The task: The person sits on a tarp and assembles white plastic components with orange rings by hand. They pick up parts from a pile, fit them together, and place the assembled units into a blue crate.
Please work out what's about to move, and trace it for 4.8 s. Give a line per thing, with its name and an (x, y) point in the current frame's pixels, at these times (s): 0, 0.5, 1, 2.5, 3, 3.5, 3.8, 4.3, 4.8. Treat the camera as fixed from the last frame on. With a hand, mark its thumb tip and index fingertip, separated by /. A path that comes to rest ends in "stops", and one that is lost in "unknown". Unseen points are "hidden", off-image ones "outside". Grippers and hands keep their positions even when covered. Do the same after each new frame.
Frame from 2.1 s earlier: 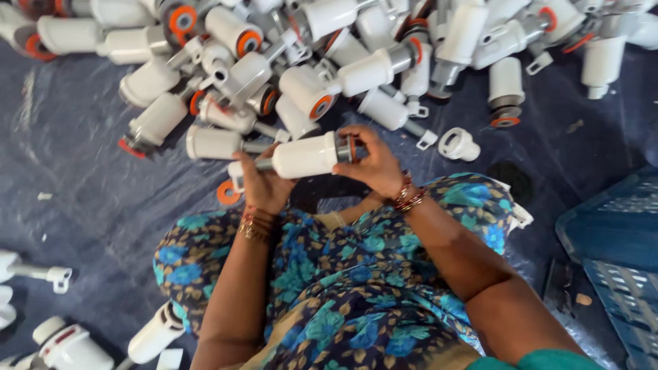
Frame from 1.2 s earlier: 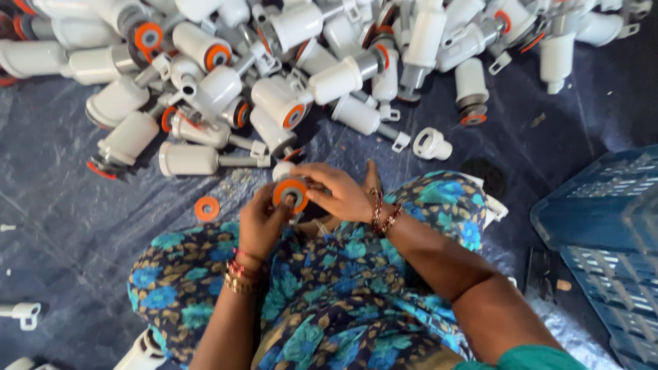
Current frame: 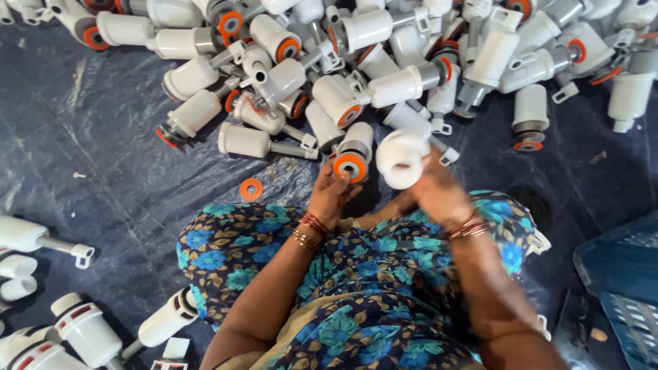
white flush valve body with grey stem and orange seal: (355, 147) (356, 145) (361, 146) (370, 154) (367, 152) (368, 154) (366, 150) (364, 152) (385, 192)
white slotted threaded valve base: (402, 159) (362, 187) (361, 190) (370, 199) (362, 191) (364, 198) (357, 187) (358, 193) (317, 208)
left hand: (346, 173)/(344, 156) (350, 188)/(356, 169) (348, 186)/(351, 171) (373, 224)/(362, 177) (369, 213)/(354, 173) (371, 225)/(357, 179) (362, 208)/(348, 172) (367, 218)/(352, 172) (271, 193)/(330, 182)
right hand: (421, 161)/(400, 147) (379, 180)/(373, 169) (375, 184)/(374, 172) (373, 195)/(378, 183) (374, 194)/(377, 179) (372, 196)/(374, 181) (372, 191)/(375, 175) (374, 194)/(372, 180) (398, 218)/(396, 162)

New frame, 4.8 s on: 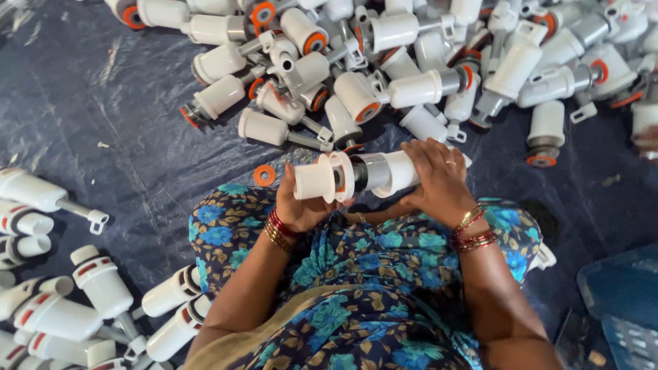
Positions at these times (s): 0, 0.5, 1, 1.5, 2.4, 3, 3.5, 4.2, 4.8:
white flush valve body with grey stem and orange seal: (392, 173) (419, 141) (396, 140) (395, 148) (398, 173) (393, 168) (396, 186) (396, 159) (395, 165)
white slotted threaded valve base: (325, 179) (363, 128) (349, 127) (357, 133) (371, 145) (370, 138) (375, 155) (372, 130) (370, 144)
left hand: (282, 160)/(338, 158) (342, 133)/(371, 114) (360, 120)/(360, 111) (380, 133)/(371, 110) (389, 149)/(384, 127) (389, 144)/(376, 122) (398, 166)/(391, 143) (391, 134)/(377, 117) (394, 138)/(377, 125)
right hand: (401, 203)/(405, 146) (416, 164)/(426, 115) (400, 163)/(404, 116) (379, 168)/(397, 121) (385, 199)/(379, 149) (375, 194)/(379, 145) (382, 214)/(368, 164) (373, 182)/(389, 137) (369, 182)/(393, 138)

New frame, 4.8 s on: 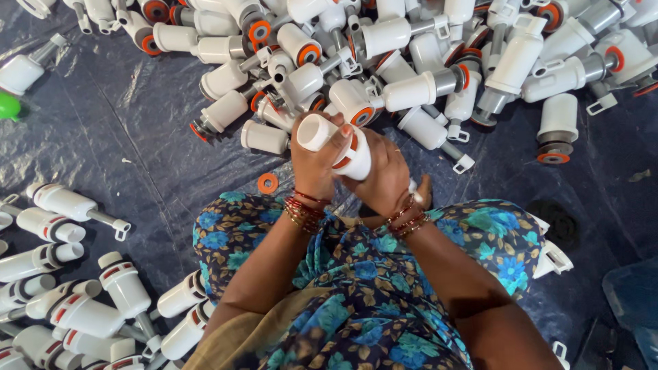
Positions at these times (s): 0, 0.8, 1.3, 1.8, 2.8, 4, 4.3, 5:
white flush valve body with grey stem and orange seal: (357, 160) (355, 175) (360, 181) (353, 218) (382, 183) (349, 158) (356, 147) (356, 170)
white slotted threaded valve base: (324, 138) (322, 153) (331, 173) (316, 220) (379, 183) (351, 153) (357, 142) (366, 158)
black rubber gasket ring: hidden hidden hidden hidden (562, 225) (349, 156) (356, 146) (362, 163)
left hand: (347, 131)/(331, 118) (343, 153)/(329, 136) (361, 175)/(339, 151) (347, 223)/(323, 200) (396, 198)/(388, 169) (339, 164)/(338, 131) (347, 154)/(351, 126) (369, 180)/(360, 137)
right hand: (336, 180)/(358, 133) (335, 193)/(352, 144) (334, 202)/(343, 149) (324, 236)/(342, 180) (555, 228)/(567, 227) (359, 164)/(363, 141) (365, 157)/(367, 127) (380, 180)/(381, 149)

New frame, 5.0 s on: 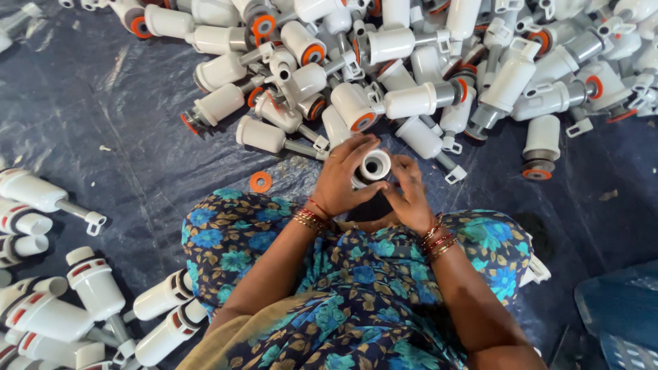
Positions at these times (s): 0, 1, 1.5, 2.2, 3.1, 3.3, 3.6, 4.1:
white flush valve body with grey stem and orange seal: (353, 106) (353, 106) (352, 107) (344, 160) (394, 190) (383, 189) (363, 176) (360, 176)
white slotted threaded valve base: (536, 270) (536, 270) (536, 270) (536, 270) (536, 270) (536, 270) (536, 270) (523, 276)
left hand: (378, 187)/(373, 145) (44, 280)/outside (373, 156)/(370, 121) (356, 182)/(349, 171) (374, 223)/(360, 190) (360, 211)/(352, 191) (346, 201)/(341, 189) (346, 199)/(347, 189)
right hand: (384, 187)/(388, 157) (405, 186)/(408, 167) (411, 180)/(416, 165) (399, 175)/(400, 162) (437, 167)/(427, 167) (427, 166)/(416, 163) (440, 172)/(458, 155) (511, 269)/(516, 258)

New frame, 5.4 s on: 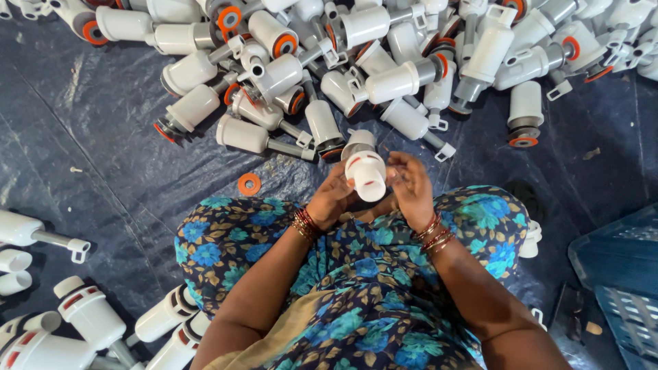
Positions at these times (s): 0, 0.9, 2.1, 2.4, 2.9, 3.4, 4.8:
white flush valve body with grey stem and orange seal: (361, 145) (364, 145) (366, 144) (364, 144) (364, 147) (393, 142) (399, 147)
white slotted threaded valve base: (366, 175) (363, 181) (365, 183) (357, 183) (352, 183) (324, 143) (360, 135)
left hand: (351, 182)/(359, 161) (348, 180)/(349, 169) (354, 189)/(352, 165) (364, 199)/(350, 165) (349, 191)/(348, 163) (284, 135)/(334, 129) (377, 134)/(365, 111)
right hand: (388, 172)/(390, 159) (379, 181)/(380, 168) (377, 180)/(377, 171) (371, 182)/(371, 170) (368, 187)/(373, 163) (405, 172)/(401, 123) (398, 170)/(396, 119)

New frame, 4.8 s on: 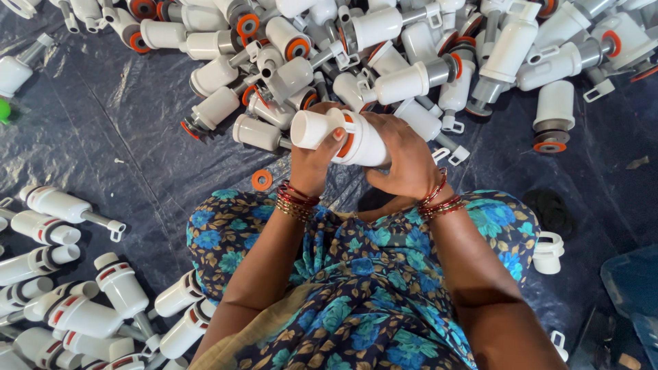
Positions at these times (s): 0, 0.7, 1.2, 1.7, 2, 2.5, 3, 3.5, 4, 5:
white flush valve body with grey stem and orange seal: (368, 145) (371, 156) (367, 165) (369, 164) (370, 174) (367, 203) (363, 163) (363, 149) (363, 180) (361, 177)
white slotted threaded valve base: (323, 132) (336, 140) (337, 143) (338, 135) (340, 148) (342, 167) (344, 128) (336, 131) (339, 155) (328, 160)
left hand: (341, 131)/(335, 108) (360, 152)/(359, 120) (360, 158)/(356, 133) (359, 140)/(346, 117) (358, 156)/(351, 131) (358, 178)/(359, 148) (362, 149)/(352, 121) (363, 128)/(345, 113) (359, 169)/(356, 143) (349, 161)/(337, 143)
right hand: (370, 169)/(364, 116) (356, 179)/(362, 127) (358, 195)/(354, 146) (353, 193)/(360, 135) (359, 205)/(354, 144) (364, 221)/(341, 172) (350, 186)/(356, 136) (348, 163)/(368, 121) (349, 207)/(350, 143) (334, 194)/(351, 141)

